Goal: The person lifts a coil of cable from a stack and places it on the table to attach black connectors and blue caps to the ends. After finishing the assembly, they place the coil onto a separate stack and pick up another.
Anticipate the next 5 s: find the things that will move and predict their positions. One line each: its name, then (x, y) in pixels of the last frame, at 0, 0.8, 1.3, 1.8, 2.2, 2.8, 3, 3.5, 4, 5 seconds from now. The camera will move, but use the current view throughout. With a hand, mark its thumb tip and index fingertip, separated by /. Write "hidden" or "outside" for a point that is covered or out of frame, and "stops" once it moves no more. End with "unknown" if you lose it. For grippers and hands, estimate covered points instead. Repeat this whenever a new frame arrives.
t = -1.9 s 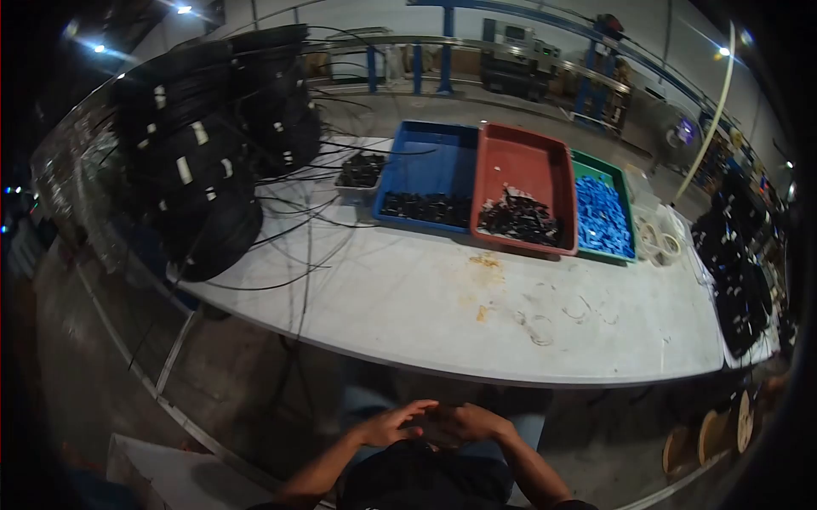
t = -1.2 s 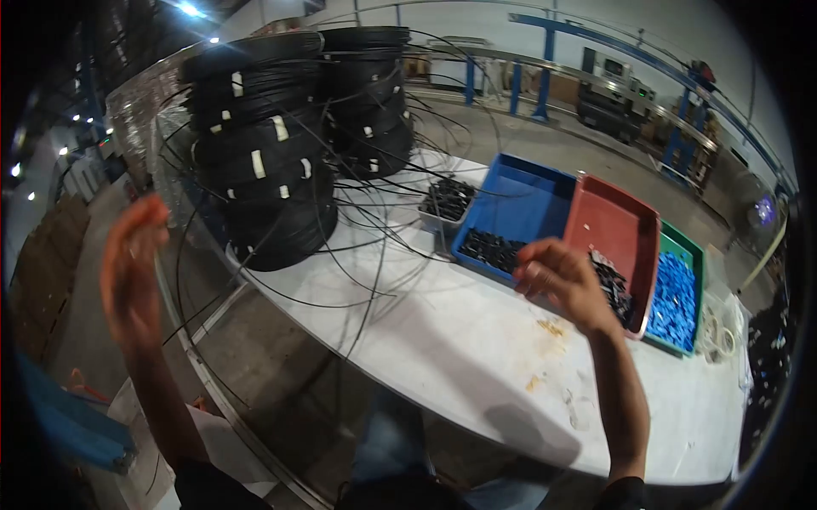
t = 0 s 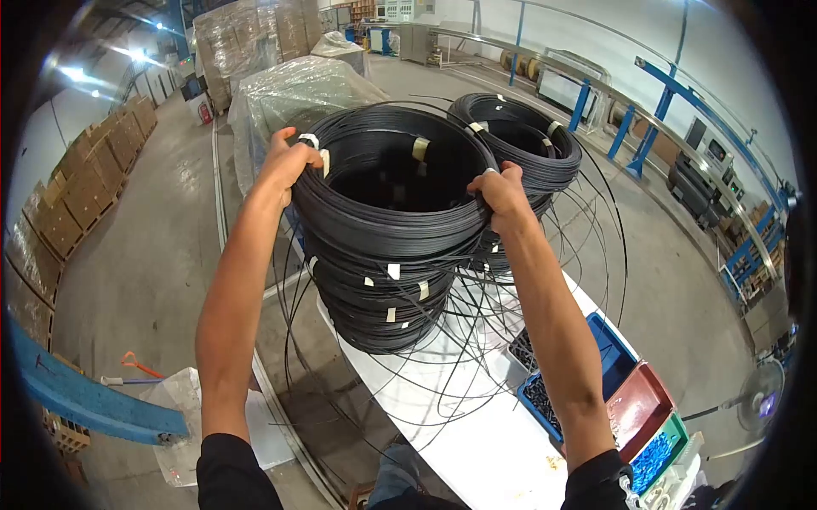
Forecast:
coil of black cable: (393, 163) (429, 214) (600, 505) outside outside outside (496, 505) (501, 508) outside (510, 509)
left hand: (313, 160)/(291, 131) (264, 200)/(177, 102) outside/(429, 492) outside/(498, 507) outside/(477, 489) (475, 489)/(469, 466) (497, 486)/(492, 459) (497, 482)/(517, 458) (512, 505)/(521, 483) (528, 463)/(541, 441)
right hand: (470, 186)/(506, 166) (550, 203)/(591, 161) (650, 491)/(716, 435) outside outside/(579, 508) outside outside outside (614, 492)/(614, 492) (564, 468)/(568, 467)

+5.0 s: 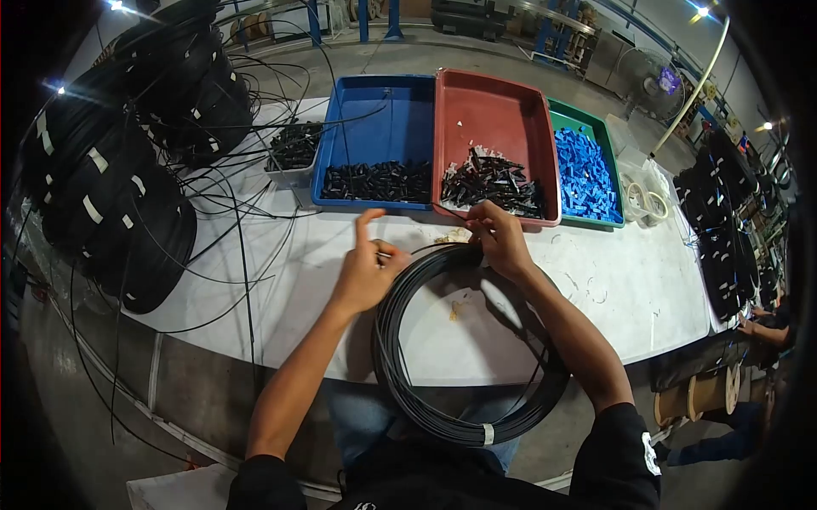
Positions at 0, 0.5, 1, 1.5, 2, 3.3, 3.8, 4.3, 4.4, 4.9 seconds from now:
left hand: (402, 260)/(382, 216) (331, 247)/(271, 239) (391, 179)/(402, 169) (391, 177)/(400, 171) (386, 182)/(388, 175) (426, 163)/(431, 149) (378, 159)/(390, 144) (393, 172)/(401, 160) (390, 175)/(397, 163) (401, 165)/(399, 157)
right hand: (466, 226)/(470, 221) (459, 230)/(462, 226) (495, 201)/(496, 191) (494, 187)/(491, 179) (497, 205)/(495, 197) (496, 203)/(498, 192) stops

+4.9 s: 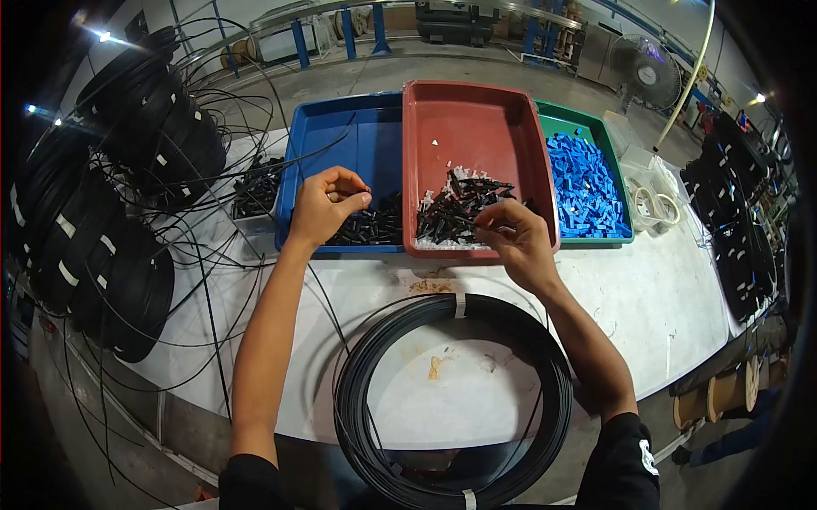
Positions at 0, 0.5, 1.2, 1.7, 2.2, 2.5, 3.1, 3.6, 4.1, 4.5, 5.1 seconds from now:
small black connector sleeve: (366, 195) (428, 219) (438, 236) (434, 234) (436, 240) (432, 247) hidden hidden hidden hidden hidden
left hand: (362, 204)/(359, 195) (424, 232)/(421, 216) (435, 244)/(425, 207) (429, 243)/(411, 196) (432, 246)/(415, 197) (429, 252)/(416, 210) (334, 213)/(352, 205) (357, 219)/(366, 208) (345, 211)/(362, 200) (331, 193)/(345, 186) (365, 200)/(376, 187)
right hand: (477, 234)/(478, 222) (480, 235)/(480, 225) (484, 245)/(479, 234) (487, 245)/(481, 237) (485, 246)/(479, 240) (487, 255)/(478, 246) (516, 208)/(514, 200) (505, 209)/(504, 197) (508, 209)/(508, 197) (537, 187)/(537, 178) (528, 193)/(528, 184)

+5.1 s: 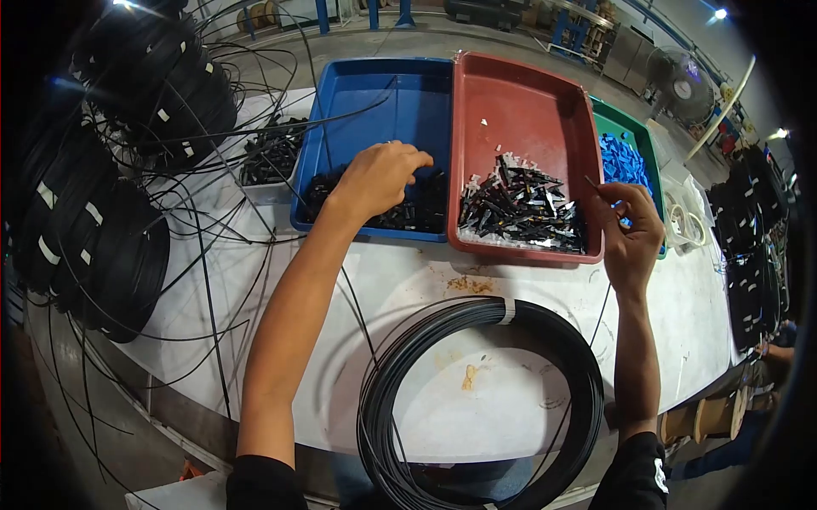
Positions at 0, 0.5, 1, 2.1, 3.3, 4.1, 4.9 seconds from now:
coil of black cable: (480, 409) (504, 420) (529, 433) (533, 437) (542, 439) (547, 432) (524, 431)
small black connector sleeve: hidden (444, 177) (534, 239) (532, 271) (544, 277) (552, 290) (560, 275)
left hand: (404, 177)/(419, 164) (437, 182)/(433, 165) (524, 249)/(525, 210) (501, 264)/(525, 269) (509, 266)/(537, 278) (507, 283)/(549, 282) (520, 265)/(553, 265)
right hand: (600, 200)/(602, 191) (553, 245)/(554, 232) (562, 267)/(567, 249) (564, 297)/(565, 279) (560, 299)/(571, 282) (579, 314)/(579, 293) (562, 278)/(578, 254)

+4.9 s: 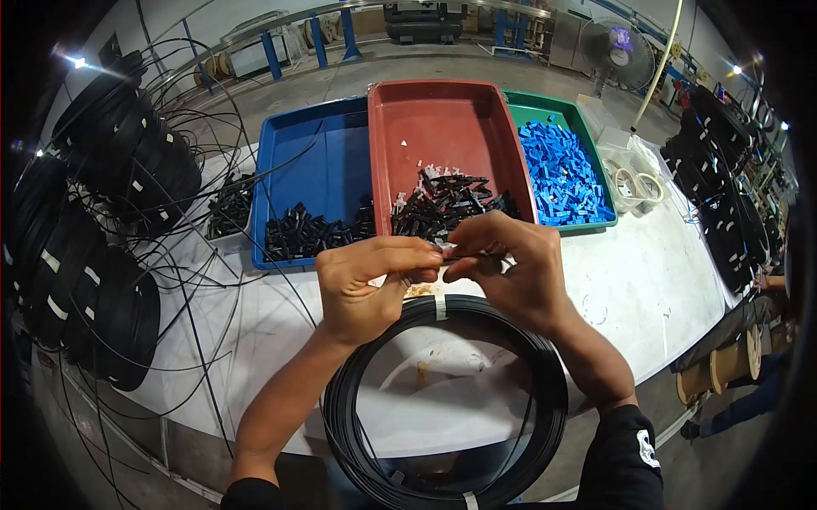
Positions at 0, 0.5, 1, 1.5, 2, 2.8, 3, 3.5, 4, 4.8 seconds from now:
black hinged connector clip: hidden hidden hidden hidden hidden (412, 197) (410, 201) (418, 213) (425, 214) (426, 219)
left hand: (408, 259)/(430, 252) (426, 259)/(442, 249) (418, 271)/(441, 259) (407, 262)/(412, 227) (421, 228)/(435, 208) (412, 211)/(412, 179) (406, 217)/(411, 176) (415, 225)/(408, 183) (423, 231)/(416, 191) (420, 233)/(404, 163)
right hand: (454, 263)/(458, 238) (454, 283)/(454, 239) (439, 286)/(442, 249) (448, 270)/(446, 254) (503, 216)/(502, 206) (472, 225)/(471, 211) (464, 228)/(466, 215) (459, 235)/(462, 226) (460, 238)/(459, 228) (469, 224)/(471, 213)

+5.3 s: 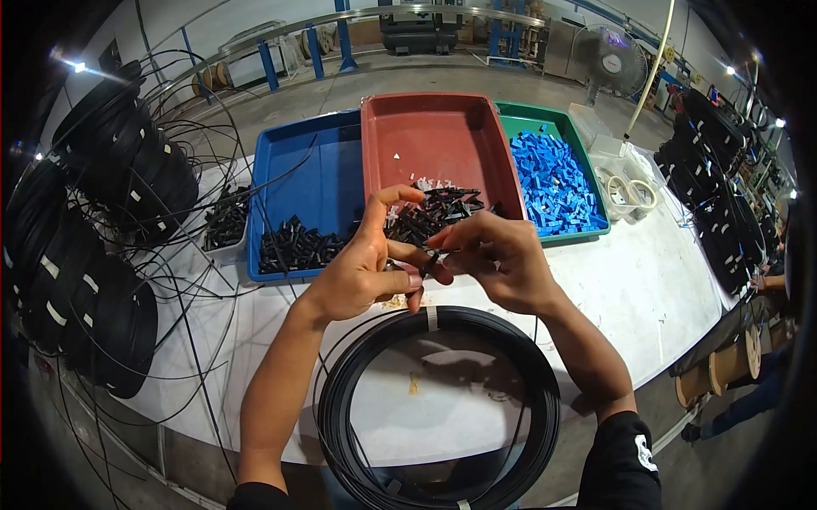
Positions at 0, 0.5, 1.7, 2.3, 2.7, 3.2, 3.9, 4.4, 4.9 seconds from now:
black hinged connector clip: (430, 261) (439, 243) (443, 241) (443, 248) (449, 251) (456, 255) (454, 265) (456, 276) (455, 284)
left hand: (416, 276)/(413, 195) (431, 259)/(404, 191) (428, 253)/(427, 226) (433, 259)/(432, 237) (435, 261)/(435, 239) (441, 270)/(441, 247) (439, 271)/(447, 251) (444, 287)/(453, 268) (450, 290)/(451, 272)
right hand: (449, 257)/(446, 242) (452, 239)/(459, 227) (465, 252)/(459, 239) (464, 258)/(460, 246) (466, 257)/(464, 246) (473, 258)/(473, 249) (468, 262)/(473, 256) (475, 273)/(472, 265) (468, 287)/(468, 272)

